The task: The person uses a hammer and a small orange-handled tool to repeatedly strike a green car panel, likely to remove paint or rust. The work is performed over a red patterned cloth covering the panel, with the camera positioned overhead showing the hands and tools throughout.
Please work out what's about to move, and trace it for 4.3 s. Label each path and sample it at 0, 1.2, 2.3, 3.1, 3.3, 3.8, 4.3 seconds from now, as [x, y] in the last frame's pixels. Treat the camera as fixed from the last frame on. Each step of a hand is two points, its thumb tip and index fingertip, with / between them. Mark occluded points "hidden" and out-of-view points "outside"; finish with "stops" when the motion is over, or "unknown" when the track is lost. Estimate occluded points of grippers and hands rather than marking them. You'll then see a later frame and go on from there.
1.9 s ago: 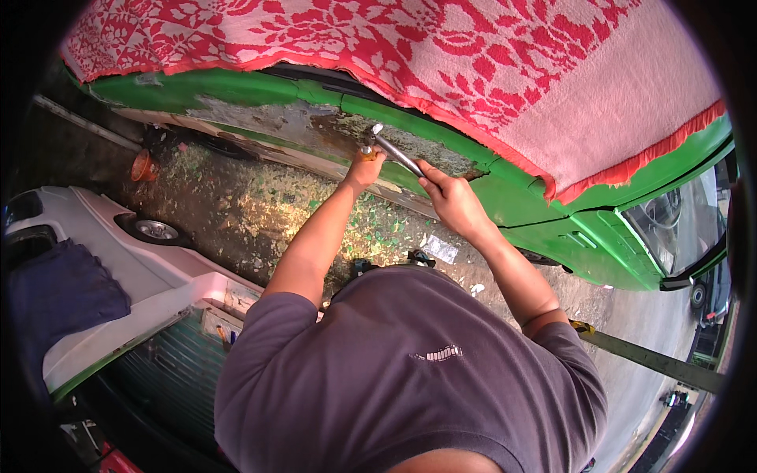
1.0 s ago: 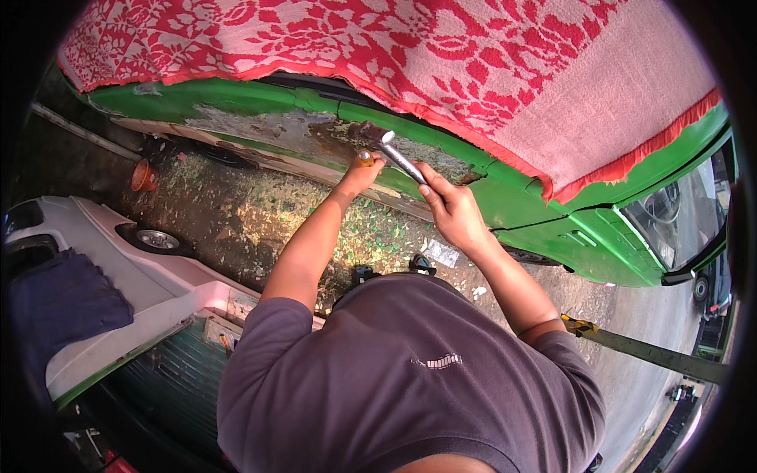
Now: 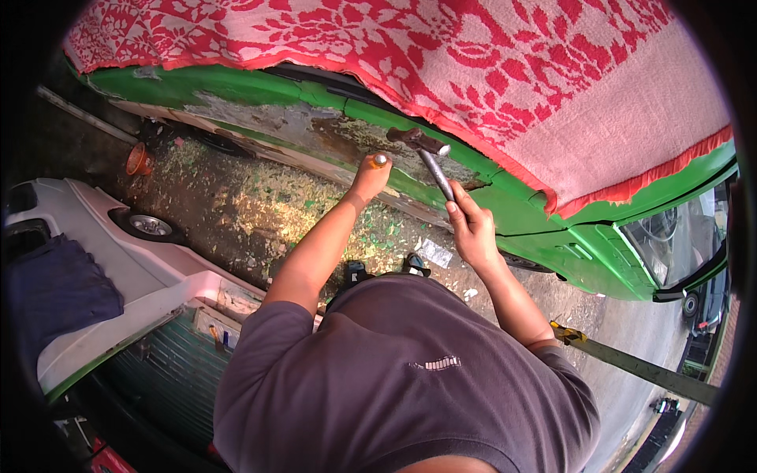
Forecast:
metal-handled hammer: [434, 169] [423, 206] [471, 210] [467, 187] [465, 190] [432, 188] [407, 181]
orange-handled chisel: [376, 163] [392, 191] [366, 160] [348, 151] [358, 184] [357, 167] [365, 167]
left hand: [391, 161]/[389, 166] [399, 184]/[394, 186] [389, 155]/[381, 167] [376, 150]/[370, 163] [379, 172]/[373, 182] [367, 168]/[364, 171] [381, 167]/[377, 174]
right hand: [445, 204]/[445, 182] [434, 236]/[437, 215] [470, 250]/[477, 232] [472, 224]/[475, 205] [470, 225]/[473, 207] [437, 220]/[441, 206] [413, 207]/[421, 195]

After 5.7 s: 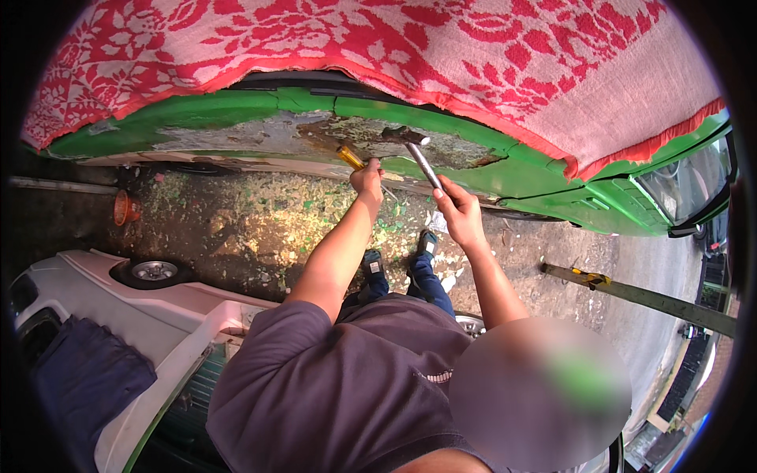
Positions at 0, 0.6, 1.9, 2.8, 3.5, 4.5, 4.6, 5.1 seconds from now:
metal-handled hammer: [422, 162] [464, 165] [479, 175] [485, 168] [475, 164] stops
orange-handled chisel: [351, 157] [351, 143] [352, 158] [411, 192] [413, 202] [355, 147] [355, 144] [370, 148]
left hand: [375, 156]/[375, 164] [373, 148]/[362, 141] [374, 148]/[365, 147] [430, 189]/[418, 188] [429, 191]/[419, 192] [377, 138]/[372, 151] [377, 137]/[373, 150] [388, 144]/[382, 153]
right hand: [434, 193]/[437, 180] [469, 202]/[469, 187] [484, 211]/[483, 195] [493, 204]/[491, 186] [484, 203]/[484, 184] stops

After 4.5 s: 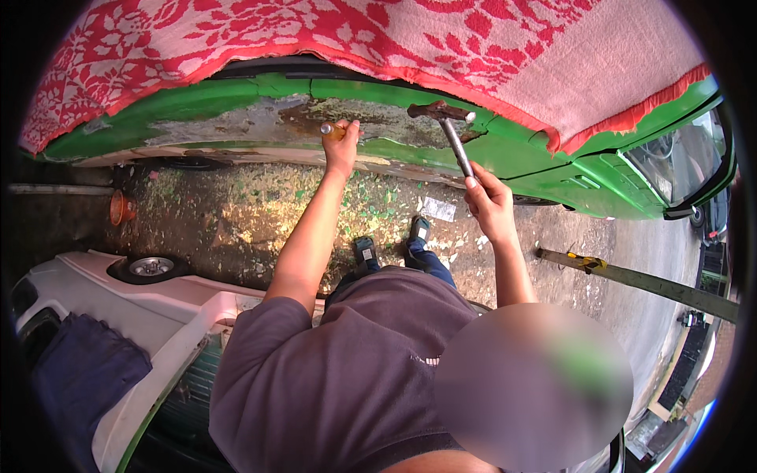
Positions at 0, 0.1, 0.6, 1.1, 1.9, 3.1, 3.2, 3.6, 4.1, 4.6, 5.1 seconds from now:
metal-handled hammer: [455, 142] [453, 142] [451, 143] [393, 143] [392, 116] [419, 133] [443, 128] [457, 137] [455, 129] [457, 130] [389, 143]
orange-handled chisel: [335, 131] [336, 128] [351, 132] [358, 128] [352, 129] [370, 138] [373, 136] [347, 181] [335, 141] [343, 134] [354, 133]
left hand: [356, 121]/[352, 134] [357, 120]/[353, 134] [368, 127]/[363, 136] [375, 125]/[373, 129] [372, 124]/[368, 130] [383, 133]/[379, 137] [387, 136]/[382, 139] [357, 175]/[357, 177] [354, 134]/[354, 142] [363, 131]/[359, 139] [372, 127]/[370, 133]
right hand: [466, 181]/[465, 162] [465, 181]/[464, 162] [463, 180]/[462, 163] [424, 179]/[415, 149] [427, 154]/[415, 120] [450, 170]/[442, 139] [462, 168]/[459, 139] [474, 175]/[472, 149] [473, 172]/[471, 145] [472, 175]/[472, 147] [432, 177]/[414, 147]

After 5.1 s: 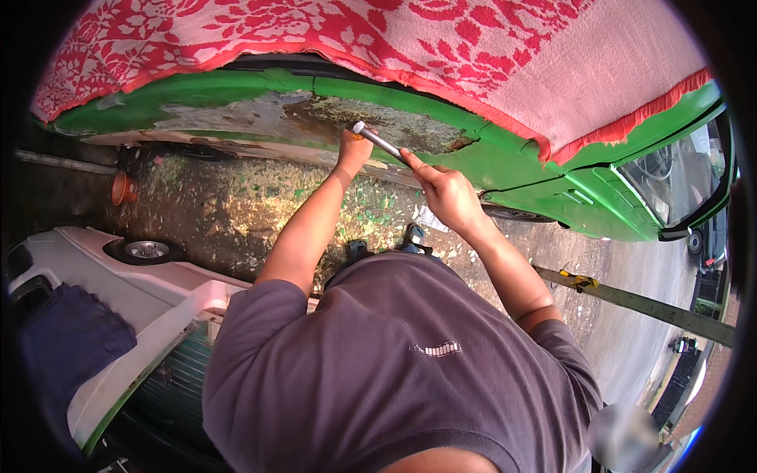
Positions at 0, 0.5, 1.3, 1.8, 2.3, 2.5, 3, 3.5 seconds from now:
metal-handled hammer: [383, 144] [430, 120] [441, 120] [410, 120] [393, 121] [393, 117] [370, 130] [373, 155]
orange-handled chisel: [355, 136] [346, 140] [333, 136] [339, 135] [340, 133] [343, 139] [346, 135] [350, 152]
left hand: [372, 131]/[370, 137] [363, 135]/[360, 141] [353, 125]/[351, 135] [359, 126]/[355, 138] [356, 124]/[354, 135] [360, 129]/[357, 139] [362, 128]/[359, 136] [367, 141]/[361, 146]
right hand: [421, 180]/[407, 150] [451, 167]/[447, 135] [461, 168]/[459, 139] [434, 161]/[430, 134] [420, 164]/[417, 132] [421, 164]/[417, 134] [405, 172]/[390, 140] [403, 183]/[392, 158]

